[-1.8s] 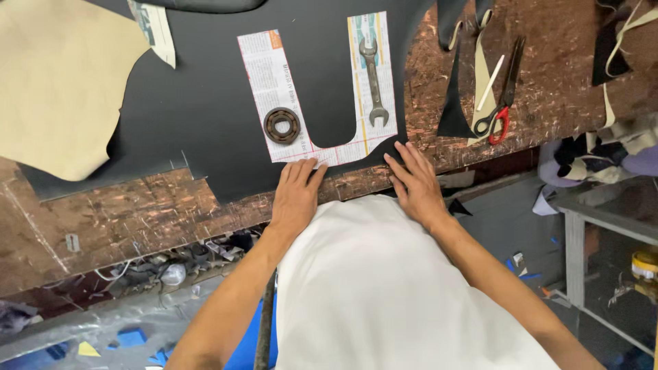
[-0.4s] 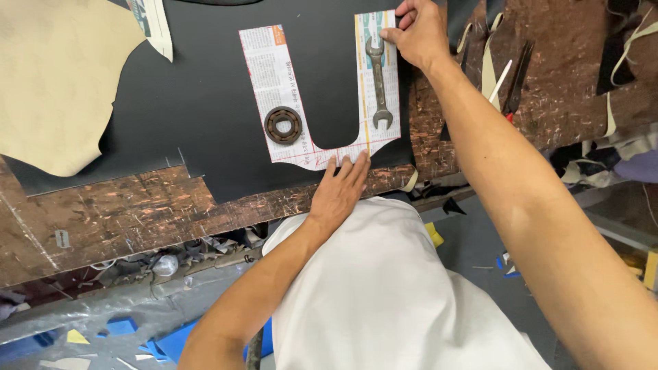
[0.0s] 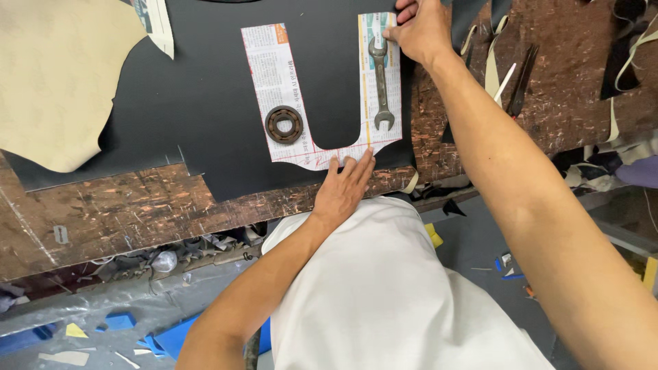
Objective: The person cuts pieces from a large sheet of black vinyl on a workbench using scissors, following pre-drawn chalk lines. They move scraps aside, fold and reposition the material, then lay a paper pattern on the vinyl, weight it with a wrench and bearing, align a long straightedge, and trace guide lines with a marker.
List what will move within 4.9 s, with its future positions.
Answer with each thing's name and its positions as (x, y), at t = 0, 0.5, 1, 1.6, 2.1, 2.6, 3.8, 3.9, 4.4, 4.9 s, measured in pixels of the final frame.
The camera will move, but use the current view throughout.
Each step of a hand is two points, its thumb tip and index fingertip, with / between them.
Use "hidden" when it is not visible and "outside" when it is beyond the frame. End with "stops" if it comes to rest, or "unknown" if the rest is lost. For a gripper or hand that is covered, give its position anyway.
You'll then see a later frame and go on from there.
white marking pencil: (505, 83) (505, 83) (505, 83) (505, 83) (505, 83) (512, 87) outside outside outside outside
left hand: (366, 186)/(370, 157) (365, 186)/(370, 157) (366, 189)/(370, 159) (322, 192)/(328, 169) (320, 195)/(327, 176) (348, 169)/(349, 157) (395, 136)/(391, 121) (373, 127)/(370, 111) (250, 54)/(236, 26) (335, 48)/(336, 20)
right hand: (378, 29)/(398, 2) (382, 28)/(391, 26) (386, 31)/(401, 27) (372, 154)/(368, 145) (374, 184)/(368, 171) (488, 108)/(507, 87) outside outside outside outside

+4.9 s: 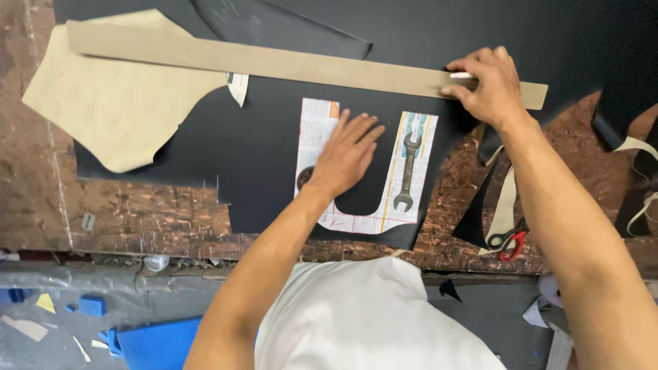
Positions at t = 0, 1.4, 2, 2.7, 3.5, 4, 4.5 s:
white marking pencil: (466, 75) (479, 108) (481, 105) (480, 106) (480, 105) (455, 84) (343, 100)
long tan straightedge: (303, 68) (315, 78) (316, 79) (314, 79) (316, 79) (308, 78) (302, 77)
left hand: (367, 144)/(374, 123) (298, 121)/(271, 74) (297, 121)/(268, 74) (297, 121)/(267, 71) (297, 123)/(266, 73) (287, 87)/(273, 74) (292, 81)/(268, 51)
right hand: (445, 93)/(453, 72) (461, 115)/(467, 92) (463, 112)/(469, 91) (465, 114)/(468, 92) (464, 114)/(466, 92) (458, 98)/(449, 80) (360, 118)/(348, 96)

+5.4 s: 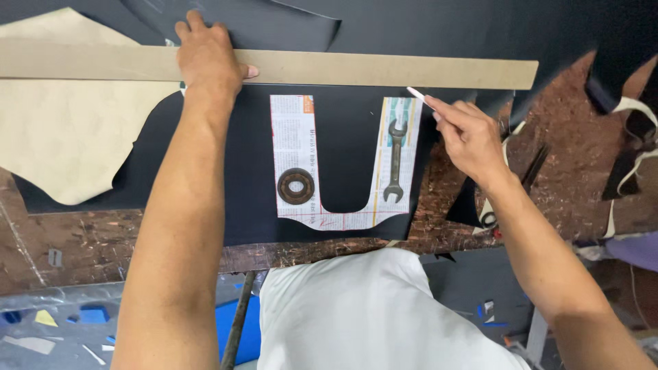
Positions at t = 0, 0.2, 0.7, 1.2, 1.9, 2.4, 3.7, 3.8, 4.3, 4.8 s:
white marking pencil: (423, 98) (399, 100) (489, 105) (429, 96) (421, 43) (412, 252) (269, 304) stops
long tan straightedge: (262, 67) (268, 68) (262, 67) (264, 68) (323, 72) (279, 129) (239, 198) stops
left hand: (253, 77)/(219, 42) (250, 77)/(216, 42) (248, 79)/(216, 44) (248, 79)/(222, 61) (271, 191)/(259, 174) (215, 180)/(215, 168) (231, 234)/(231, 167) stops
right hand: (438, 119)/(427, 96) (418, 119)/(404, 100) (496, 119)/(488, 107) (446, 112)/(430, 95) (422, 80)/(428, 67) (406, 269)/(407, 268) (259, 309)/(261, 310) stops

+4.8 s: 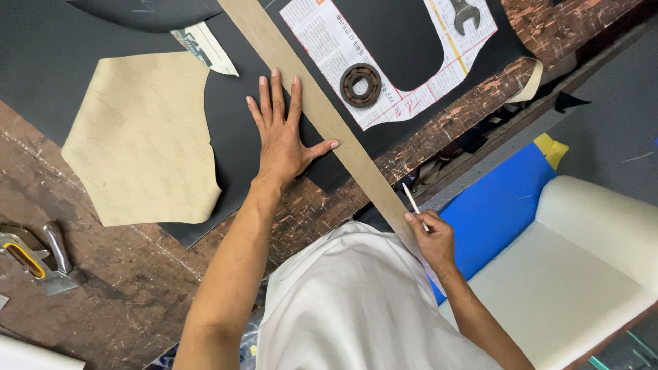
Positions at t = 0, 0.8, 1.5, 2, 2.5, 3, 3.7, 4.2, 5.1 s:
white marking pencil: (415, 207) (420, 176) (364, 133) (292, 36) (437, 201) (462, 207) (607, 129) (577, 116) (571, 106)
long tan straightedge: (324, 116) (327, 119) (323, 113) (321, 109) (318, 105) (334, 99) outside outside outside
left hand: (339, 152)/(296, 79) (340, 150)/(294, 79) (340, 148)/(294, 75) (338, 147)/(294, 74) (338, 146)/(294, 76) (333, 96)/(284, 48) outside outside outside
right hand: (407, 216)/(409, 219) (423, 196)/(426, 171) (383, 150)/(368, 129) (311, 54)/(297, 37) (441, 220)/(429, 208) (458, 221)/(462, 221) (589, 115)/(583, 125) (563, 110)/(559, 117) (561, 105)/(559, 112)

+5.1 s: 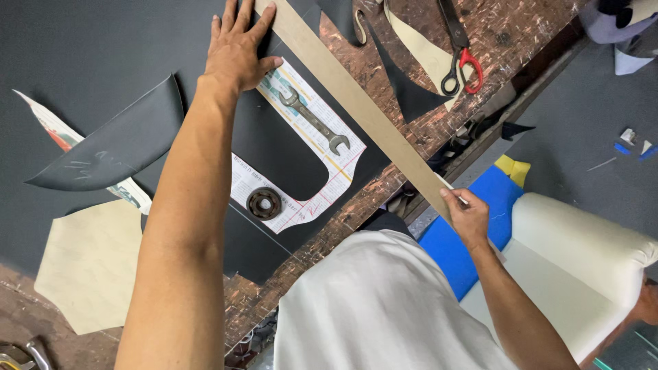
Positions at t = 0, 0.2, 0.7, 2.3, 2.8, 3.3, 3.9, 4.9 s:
white marking pencil: (452, 190) (463, 168) (433, 143) (331, 97) (288, 53) (370, 147) (353, 127) (449, 184)
long tan straightedge: (355, 100) (354, 99) (352, 98) hidden (356, 97) (355, 101) (367, 119) (365, 120)
right hand: (443, 191)/(446, 193) (436, 191)/(447, 175) (409, 182)/(419, 154) (348, 124)/(341, 100) (297, 96)/(291, 56) (385, 176)/(377, 150) (364, 156)/(357, 133) (442, 194)/(444, 189)

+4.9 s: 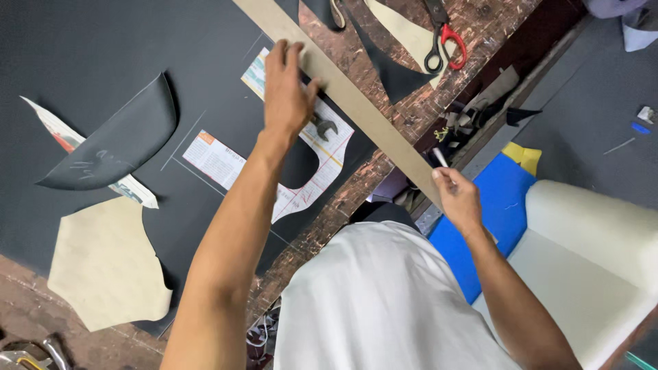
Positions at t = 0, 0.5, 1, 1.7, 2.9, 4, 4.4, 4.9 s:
white marking pencil: (443, 162) (434, 163) (433, 214) (422, 232) (425, 228) (264, 176) (190, 125) (339, 192)
long tan straightedge: (355, 105) (345, 110) (330, 160) (319, 179) (321, 180) (298, 165) (295, 164) (310, 175)
left hand: (317, 84)/(298, 46) (208, 160)/(200, 149) (222, 155)/(210, 139) (222, 150)/(207, 102) (223, 150)/(207, 100) (223, 149)/(205, 101) (224, 148)/(187, 88) (224, 146)/(201, 96)
right hand: (437, 173)/(439, 168) (435, 175)/(438, 175) (429, 227)/(432, 228) (416, 244)/(420, 244) (415, 242)/(419, 236) (279, 192)/(267, 176) (216, 150)/(201, 132) (344, 212)/(335, 194)

